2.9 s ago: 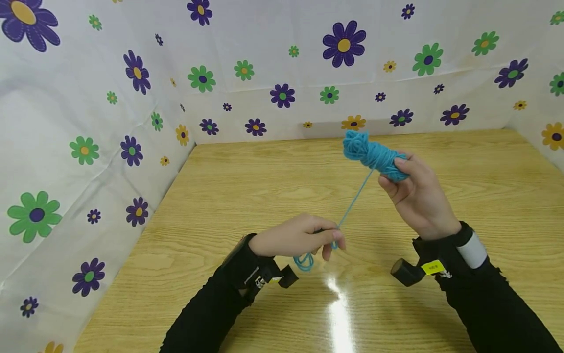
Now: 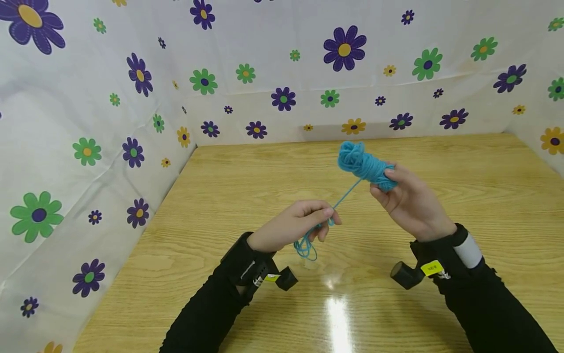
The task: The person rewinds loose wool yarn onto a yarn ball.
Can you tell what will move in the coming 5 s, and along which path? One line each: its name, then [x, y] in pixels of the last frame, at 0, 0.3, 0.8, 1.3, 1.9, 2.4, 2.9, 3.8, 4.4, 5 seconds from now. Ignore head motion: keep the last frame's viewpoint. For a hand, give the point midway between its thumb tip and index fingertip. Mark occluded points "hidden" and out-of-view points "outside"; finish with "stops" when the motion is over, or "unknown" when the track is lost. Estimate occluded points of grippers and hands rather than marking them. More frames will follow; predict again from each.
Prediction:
blue yarn ball with loose strand: [368, 167] [377, 163] [388, 175] [363, 241] [340, 221] [337, 193] [354, 177] [385, 180] [359, 246] [339, 221]
left hand: [324, 214] [317, 211] [307, 202] [298, 196] [312, 208] [326, 225] [329, 223] [312, 205] [298, 193] [310, 209]
right hand: [368, 169] [378, 166] [386, 171] [355, 218] [338, 211] [340, 190] [356, 178] [385, 174] [350, 225] [335, 209]

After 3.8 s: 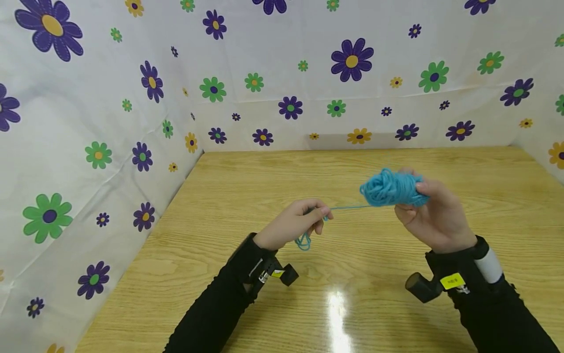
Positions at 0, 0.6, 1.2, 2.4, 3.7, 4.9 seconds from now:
blue yarn ball with loose strand: [393, 189] [366, 254] [346, 229] [373, 196] [345, 214] [387, 171]
left hand: [318, 212] [305, 200] [318, 216] [321, 222] [314, 220] [336, 244]
right hand: [393, 183] [357, 233] [341, 217] [373, 188] [343, 207] [389, 175]

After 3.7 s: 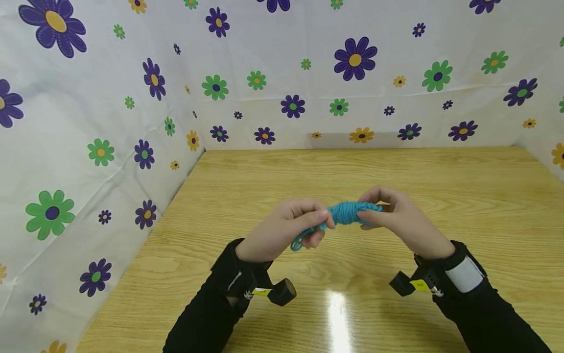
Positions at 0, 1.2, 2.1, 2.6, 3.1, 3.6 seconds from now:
blue yarn ball with loose strand: [348, 213] [391, 170] [354, 239] [345, 212] [360, 185] [378, 173]
left hand: [317, 219] [339, 243] [321, 216] [336, 228] [342, 234] [344, 238]
right hand: [346, 206] [393, 174] [350, 223] [343, 208] [364, 184] [384, 176]

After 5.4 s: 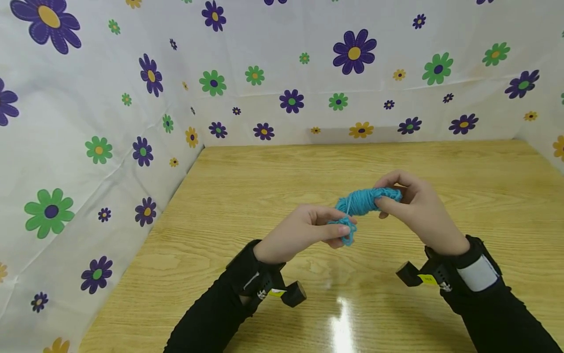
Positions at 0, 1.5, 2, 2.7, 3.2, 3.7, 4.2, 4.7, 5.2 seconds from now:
blue yarn ball with loose strand: [365, 201] [376, 179] [382, 172] [383, 174] [371, 214] [366, 223] [359, 218] [363, 228] [355, 247]
left hand: [337, 225] [337, 238] [341, 268] [304, 229] [292, 196] [307, 213] [344, 235] [326, 235] [314, 218]

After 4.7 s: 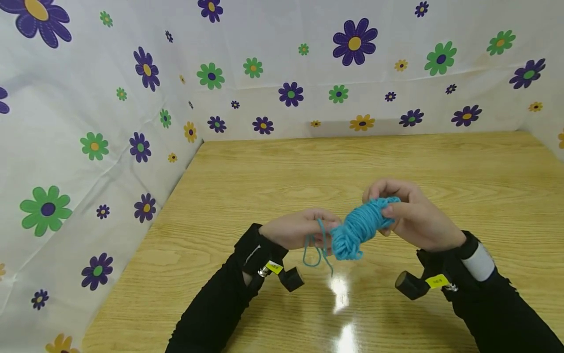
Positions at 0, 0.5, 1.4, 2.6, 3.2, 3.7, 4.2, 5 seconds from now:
blue yarn ball with loose strand: [363, 225] [355, 244] [363, 186] [384, 196] [371, 240] [351, 235] [349, 196] [379, 161]
left hand: [326, 231] [313, 215] [340, 222] [344, 235] [319, 206] [322, 212] [338, 223] [347, 236]
right hand: [362, 205] [349, 223] [361, 181] [383, 182] [366, 217] [346, 219] [350, 192] [385, 165]

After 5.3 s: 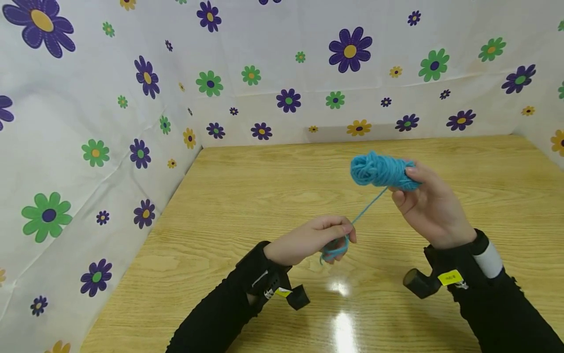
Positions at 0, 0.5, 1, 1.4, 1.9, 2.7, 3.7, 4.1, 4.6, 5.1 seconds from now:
blue yarn ball with loose strand: [384, 172] [378, 220] [358, 243] [345, 223] [352, 184] [389, 166] [357, 251] [346, 232] [349, 203] [361, 179]
left hand: [339, 231] [318, 210] [313, 210] [322, 221] [340, 238] [335, 230] [313, 215] [319, 220] [328, 231] [342, 239]
right hand: [390, 170] [370, 199] [349, 222] [340, 214] [358, 183] [394, 168] [349, 229] [342, 217] [348, 194] [368, 175]

